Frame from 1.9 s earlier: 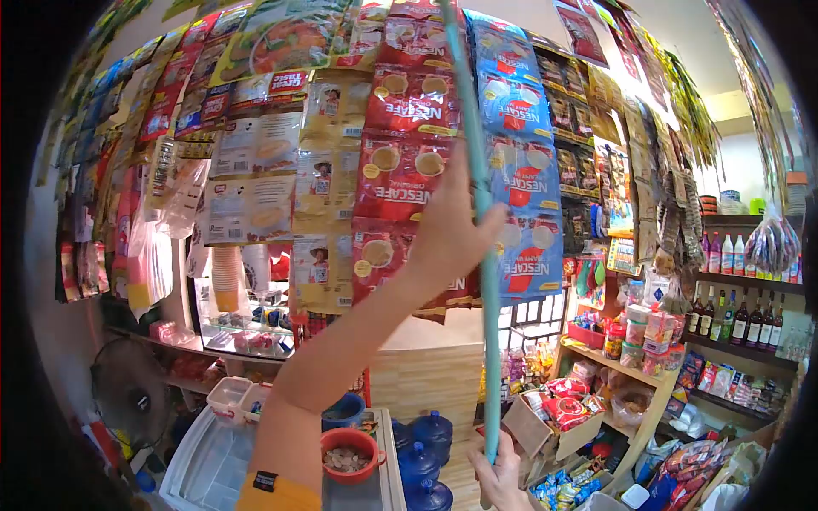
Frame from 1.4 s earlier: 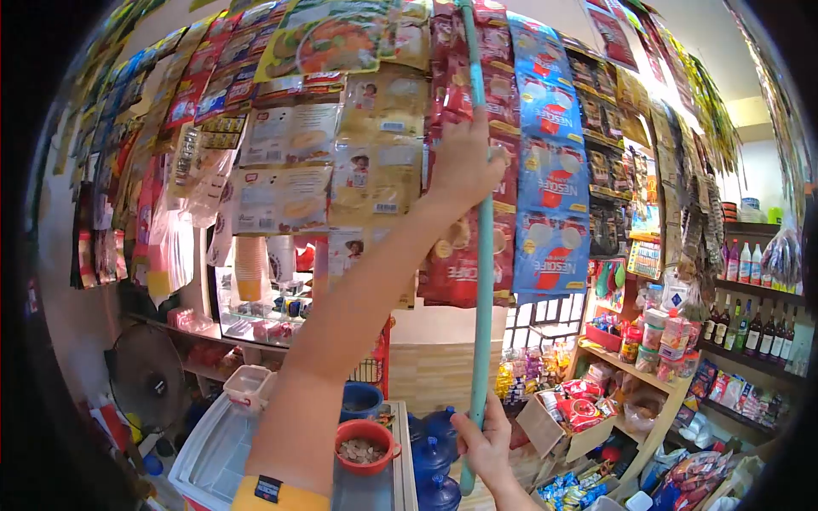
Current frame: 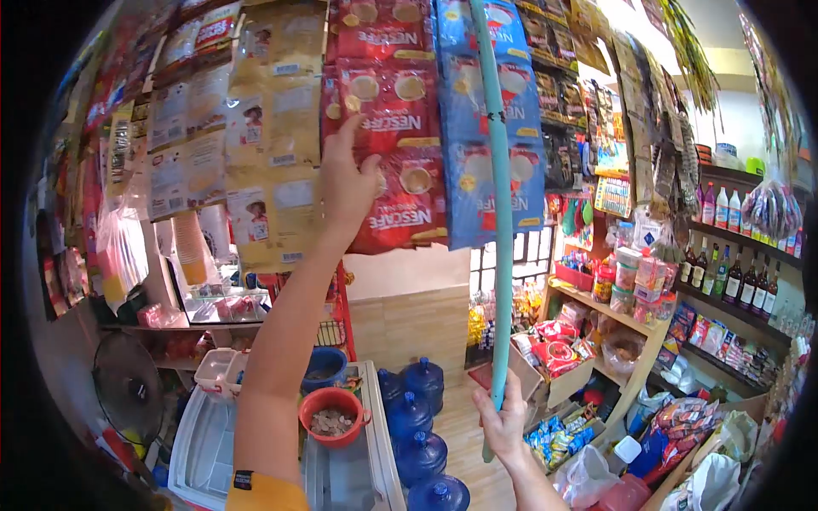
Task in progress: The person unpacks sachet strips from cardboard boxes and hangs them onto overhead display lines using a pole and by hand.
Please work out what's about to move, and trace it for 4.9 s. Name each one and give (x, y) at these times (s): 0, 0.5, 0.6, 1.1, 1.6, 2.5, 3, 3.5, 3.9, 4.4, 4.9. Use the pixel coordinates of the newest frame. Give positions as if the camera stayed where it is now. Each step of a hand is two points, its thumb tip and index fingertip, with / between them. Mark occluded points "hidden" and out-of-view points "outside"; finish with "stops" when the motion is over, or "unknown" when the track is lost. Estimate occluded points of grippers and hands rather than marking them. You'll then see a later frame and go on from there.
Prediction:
teal forked pole: (501, 179) (521, 280) (536, 315) (531, 443) hidden hidden hidden hidden hidden hidden hidden
left hand: (379, 157)/(363, 117) (474, 222)/(468, 182) (472, 226)/(472, 186) (502, 479)/(537, 446) unknown
right hand: (477, 394)/(497, 367) (473, 397)/(483, 383) (476, 405)/(488, 392) (482, 479)/(500, 471) unknown

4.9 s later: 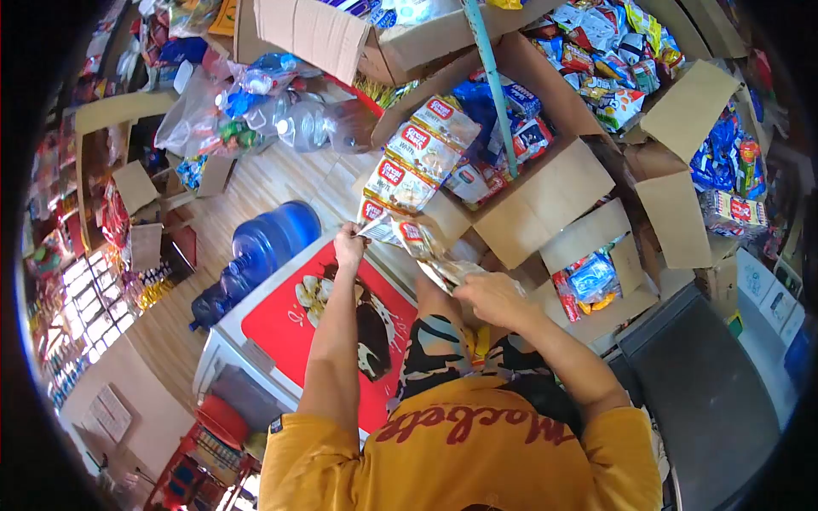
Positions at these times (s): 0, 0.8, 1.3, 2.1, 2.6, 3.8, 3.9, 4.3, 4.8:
Great Taste White sachet strip: (394, 198) (335, 278) (180, 263) (306, 323) hidden outside outside outside outside
left hand: (362, 235)/(363, 234) (387, 319)/(367, 288) (263, 330)/(269, 298) (299, 377)/(306, 354) unknown
right hand: (473, 302)/(465, 298) (270, 411)/(249, 393) unknown

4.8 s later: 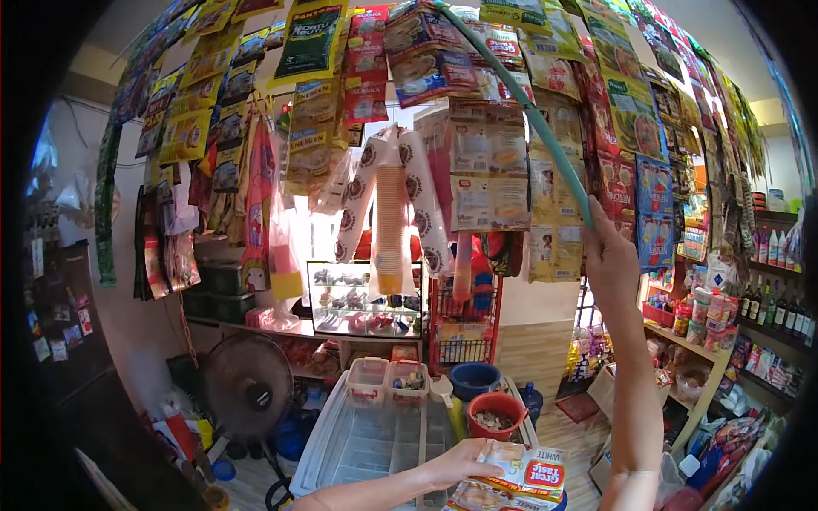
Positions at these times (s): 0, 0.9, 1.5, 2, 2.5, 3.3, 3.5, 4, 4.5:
teal forked pole: (562, 160) (557, 280) (583, 360) (595, 419) (579, 368) (525, 295) (502, 251) (444, 226) (417, 222)
Great Taste White sachet strip: (511, 485) (496, 492) (473, 444) (458, 413) (438, 473) (427, 468) stops
golden Energen sachet strip: (314, 128) (314, 128) hidden hidden hidden (313, 127) (302, 125) (294, 107) (280, 106)
left hand: (503, 471)/(516, 452) (505, 455)/(518, 433) unknown
right hand: (592, 232)/(597, 201) (574, 409)/(573, 394) unknown

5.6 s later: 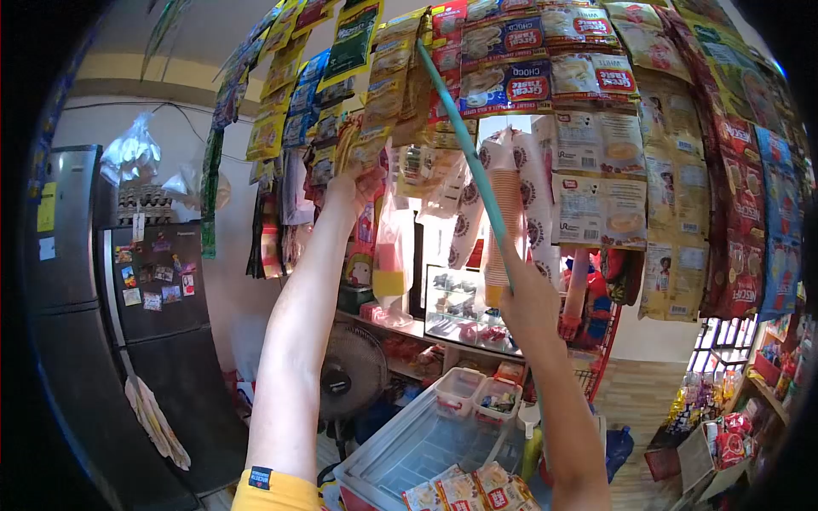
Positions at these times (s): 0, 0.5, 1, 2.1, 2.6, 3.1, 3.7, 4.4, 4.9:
teal forked pole: (492, 211) (580, 227) (606, 257) (584, 186) (493, 163) (491, 135) (489, 117) (507, 175) (500, 211)
golden Energen sachet strip: (386, 92) (388, 156) stops
blue-brown Great Taste Choco sachet strip: (504, 45) (504, 45) (500, 34) outside (444, 12) (428, 18) (427, 22) (425, 26) (413, 64)
left hand: (357, 165)/(366, 165) (499, 179)/(504, 181) (445, 42)/(461, 35) (482, 177)/(487, 145) (405, 214)/(414, 181) (410, 182)/(409, 154) (405, 180)/(401, 149) (391, 182)/(384, 143) (418, 147)/(398, 116)
right hand: (514, 286)/(509, 232) (565, 424)/(590, 385) (579, 439)/(607, 401) (549, 127)/(555, 99) (469, 150)/(486, 116) (455, 100)/(467, 80) (460, 91)/(465, 78) (469, 126)/(477, 105) (501, 293)/(518, 246)

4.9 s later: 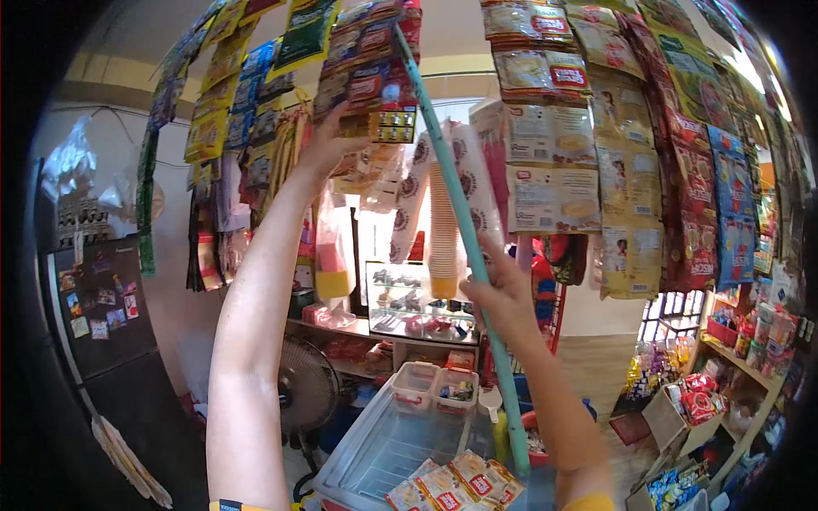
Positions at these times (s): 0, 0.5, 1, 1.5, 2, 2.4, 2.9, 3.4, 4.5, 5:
teal forked pole: (460, 204) (568, 246) (604, 223) (622, 169) (626, 157) (658, 180) (639, 261) (599, 287) (597, 217) (581, 221)
blue-brown Great Taste Choco sachet strip: (362, 54) (344, 76) stops
long cream Great Taste White sachet strip: (550, 133) (550, 133) (540, 136) (542, 129) (536, 134) (546, 137) (538, 142) (545, 145) (521, 140) (507, 137)
left hand: (368, 140)/(345, 108) (506, 217)/(505, 180) (516, 220)/(518, 183) (521, 213)/(522, 173) (510, 209)/(516, 175) (520, 215)/(521, 178) (515, 222)/(514, 187) (524, 230)/(521, 194) (505, 213)/(506, 185) (486, 209)/(485, 173)
right hand: (468, 288)/(479, 238) (541, 428)/(562, 394) (596, 352)/(612, 312) (631, 257)/(635, 214) (623, 173)/(622, 150) (651, 266)/(661, 231) (593, 415)/(617, 386) (566, 453)/(585, 428) (594, 307)/(608, 270) (571, 331)/(589, 295)

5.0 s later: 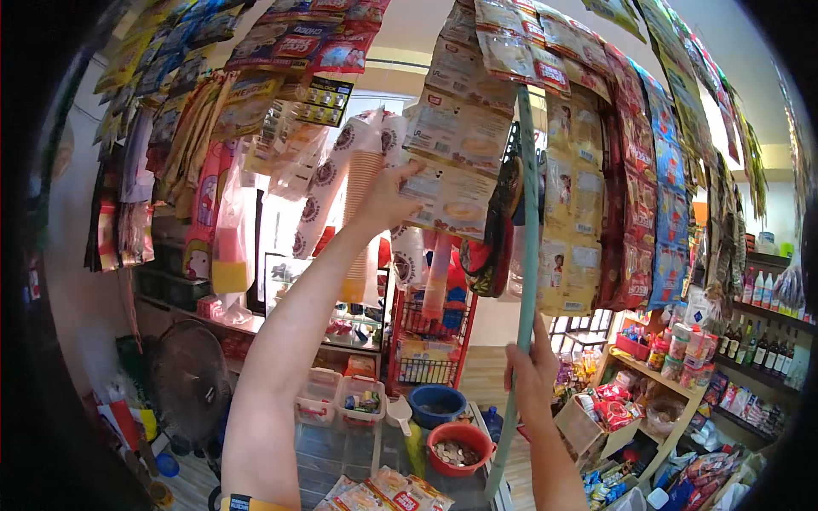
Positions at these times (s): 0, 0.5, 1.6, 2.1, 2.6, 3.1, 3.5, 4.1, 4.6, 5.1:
teal forked pole: (530, 230) (538, 179) (590, 149) (597, 242) (571, 358) (605, 316) (591, 372) (503, 421) (419, 436) (460, 447)
Great Taste White sachet strip: (386, 494) (386, 494) (386, 494) (386, 494) (386, 494) (394, 505) (400, 505) (384, 491) (364, 498) outside
long cream Great Taste White sachet strip: (460, 128) (468, 107) (508, 80) (540, 194) hidden hidden hidden hidden hidden hidden
left hand: (418, 205)/(422, 164) (425, 201)/(425, 167) (469, 157)/(470, 142) (540, 265)/(545, 233) (490, 369)/(500, 346) (418, 497)/(428, 480) (402, 490)/(403, 470) (399, 482)/(401, 475) (384, 490)/(382, 484) outside
right hand: (514, 348)/(532, 309) (524, 272)/(543, 229) (584, 135)/(579, 122) (587, 270)/(594, 244) (542, 392)/(549, 377) (543, 450)/(552, 440) (536, 457)/(543, 445) (441, 496)/(446, 482) (415, 500)/(420, 497) outside

